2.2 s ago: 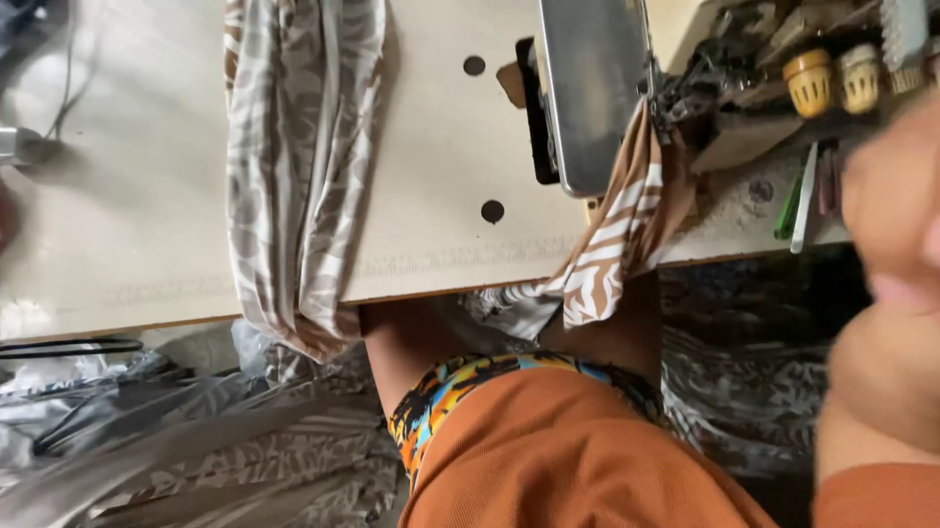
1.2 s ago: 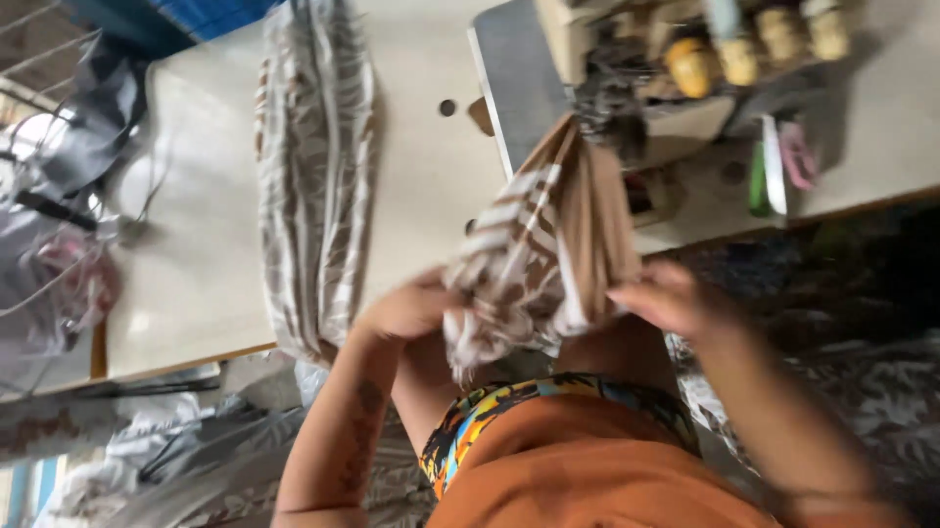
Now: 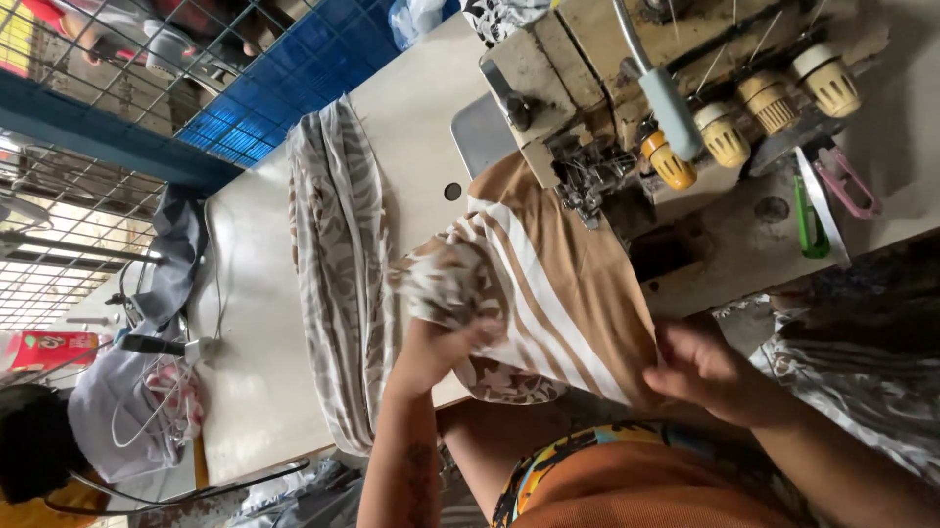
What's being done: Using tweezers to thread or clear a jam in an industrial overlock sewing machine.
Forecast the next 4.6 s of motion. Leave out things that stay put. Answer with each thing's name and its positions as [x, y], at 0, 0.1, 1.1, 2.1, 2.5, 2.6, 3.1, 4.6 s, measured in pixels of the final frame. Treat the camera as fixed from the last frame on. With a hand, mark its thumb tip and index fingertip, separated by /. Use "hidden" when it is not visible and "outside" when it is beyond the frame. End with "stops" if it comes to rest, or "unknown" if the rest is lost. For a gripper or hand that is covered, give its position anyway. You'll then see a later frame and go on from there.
left hand: [491, 319]/[481, 277] [510, 346]/[503, 318] [452, 290]/[444, 248] [433, 253]/[444, 239] [472, 301]/[435, 294] [544, 331]/[506, 319] [441, 296]/[440, 296] [454, 292]/[449, 293]
right hand: [646, 376]/[621, 356] [636, 357]/[649, 363] [664, 372]/[638, 367] [682, 403]/[654, 394] [687, 402]/[664, 391] [686, 410]/[668, 411] [682, 411]/[662, 410] [664, 407]/[662, 426]

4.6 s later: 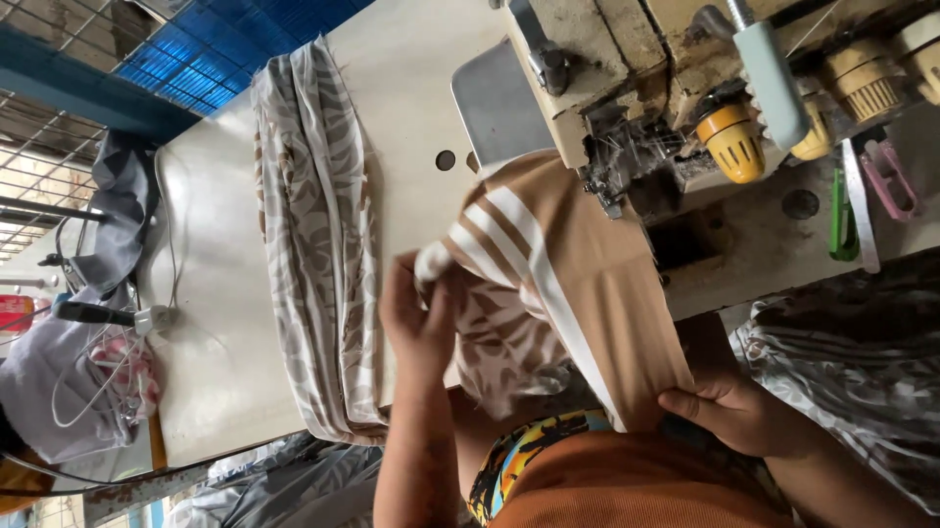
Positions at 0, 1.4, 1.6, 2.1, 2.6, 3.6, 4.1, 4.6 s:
tan and white patterned fabric piece with striped band: [551, 286] [559, 276] [552, 276] [554, 273] [623, 332] [845, 363] outside outside
left hand: [450, 272]/[444, 272] [483, 321]/[477, 318] [450, 251]/[433, 241] [569, 235]/[524, 148] [674, 396]/[594, 309] [696, 472]/[720, 407] [726, 490]/[741, 392] outside
right hand: [664, 399]/[660, 417] [671, 394]/[683, 408] [671, 384]/[649, 372] [646, 347]/[632, 348] [690, 269]/[669, 280] outside/[897, 297] unknown

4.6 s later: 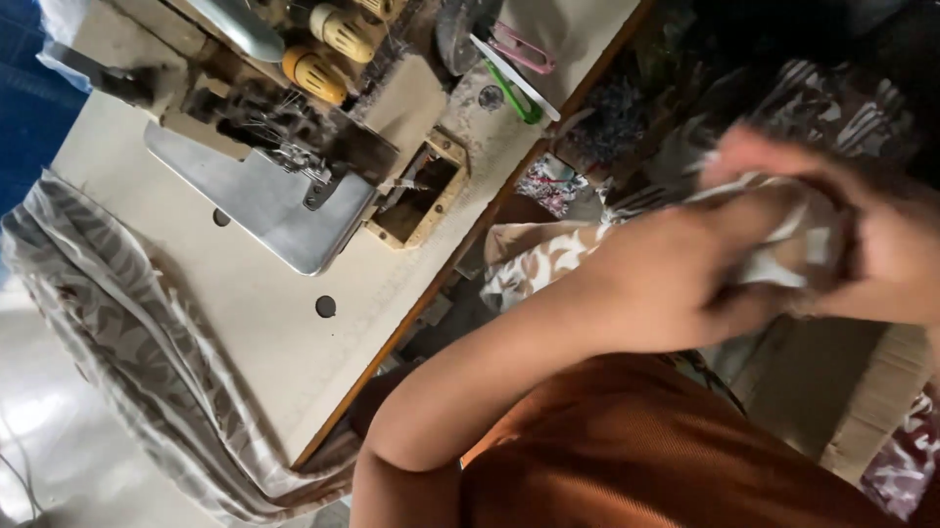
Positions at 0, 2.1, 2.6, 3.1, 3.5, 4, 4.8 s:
tan and white patterned fabric piece with striped band: hidden [318, 312] [297, 368] [214, 388] [264, 385] [411, 444] [397, 381]
left hand: [748, 303]/[786, 206] [205, 424]/[229, 362] [423, 445]/[434, 402] [271, 465]/[279, 423] [218, 380]/[268, 347] [369, 435]/[382, 438] [391, 418]/[382, 421]
right hand: [768, 295]/[750, 150] [460, 180]/[441, 173] [445, 340]/[421, 305] [310, 378]/[294, 381] [453, 327]/[432, 312] [399, 417]/[380, 403] [437, 399]/[448, 384]

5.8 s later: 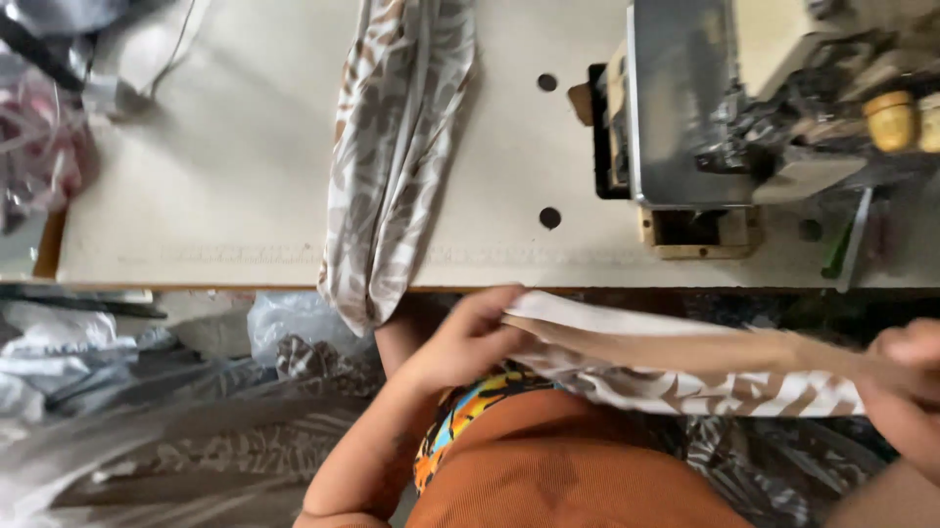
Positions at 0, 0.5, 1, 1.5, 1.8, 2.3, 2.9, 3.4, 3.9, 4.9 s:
tan and white patterned fabric piece with striped band: [683, 359] [621, 234] [667, 236] [662, 219] [685, 204] [683, 200] [696, 211] [645, 220] [610, 219] [641, 176]
left hand: [532, 332]/[529, 331] [682, 26]/[645, 64] [684, 114]/[709, 75] [683, 39]/[676, 73] [689, 79]/[668, 77] [706, 35]/[684, 32] [726, 248]/[720, 158] [585, 162]/[578, 142] [620, 165]/[601, 109] [516, 39]/[519, 37]
right hand: [863, 395]/[861, 358] [699, 289]/[685, 283] [748, 279]/[737, 278] [694, 311]/[674, 302] [769, 284]/[744, 298] [758, 257]/[740, 260] [716, 286]/[707, 301] [693, 330]/[681, 295] [674, 340]/[657, 339] [686, 329]/[662, 321]

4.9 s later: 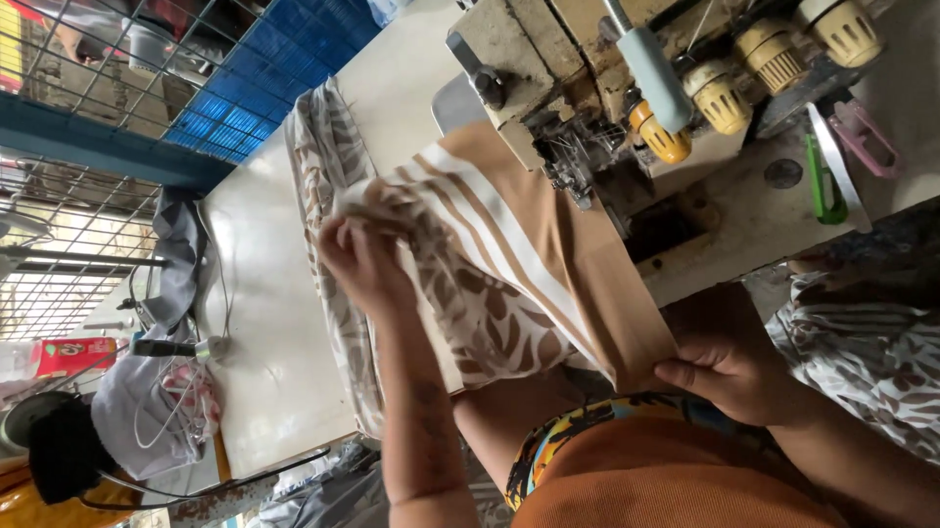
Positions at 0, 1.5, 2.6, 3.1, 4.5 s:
tan and white patterned fabric piece with striped band: [521, 257] [534, 278] [535, 260] [534, 269] [546, 269]
left hand: [344, 232]/[355, 218] [412, 272]/[405, 243] [550, 317]/[497, 284] [460, 271]/[414, 248] [497, 194]/[493, 150]
right hand: [659, 373]/[633, 370] [658, 368]/[642, 381] [659, 369]/[638, 362] [664, 360]/[649, 376] [657, 342]/[658, 349]

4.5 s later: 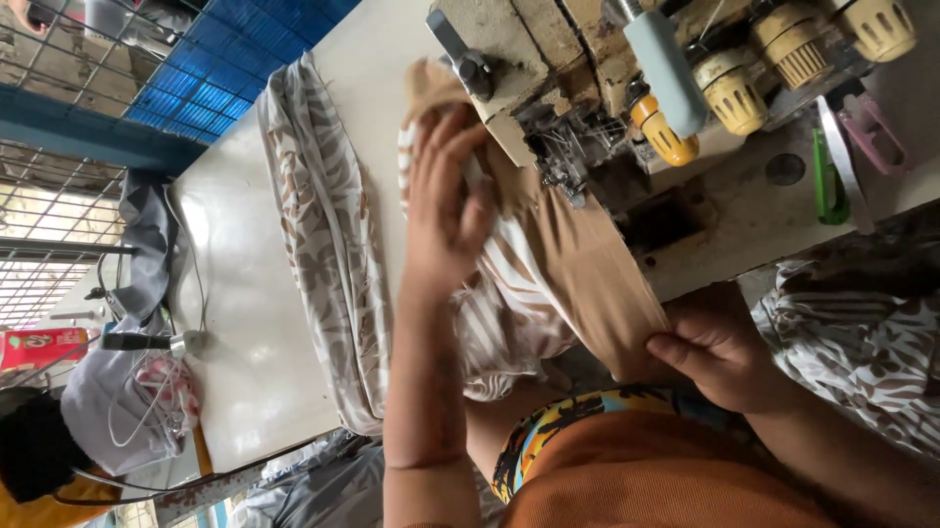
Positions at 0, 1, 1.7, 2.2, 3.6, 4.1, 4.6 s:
tan and white patterned fabric piece with striped band: [536, 264] [525, 245] [470, 236] [407, 294] [376, 298] [427, 312] [360, 399]
pink thread snips: [872, 133] [872, 133] hidden hidden hidden [935, 93] [548, 363]
left hand: [485, 183]/[481, 135] [445, 167]/[434, 131] [498, 242]/[486, 200] [276, 370]/[282, 345] [392, 12]/[397, 17] [340, 210]/[351, 215] [304, 339]/[307, 350]
right hand: [650, 341]/[650, 347] [649, 360]/[646, 367] [624, 392]/[602, 354] unknown

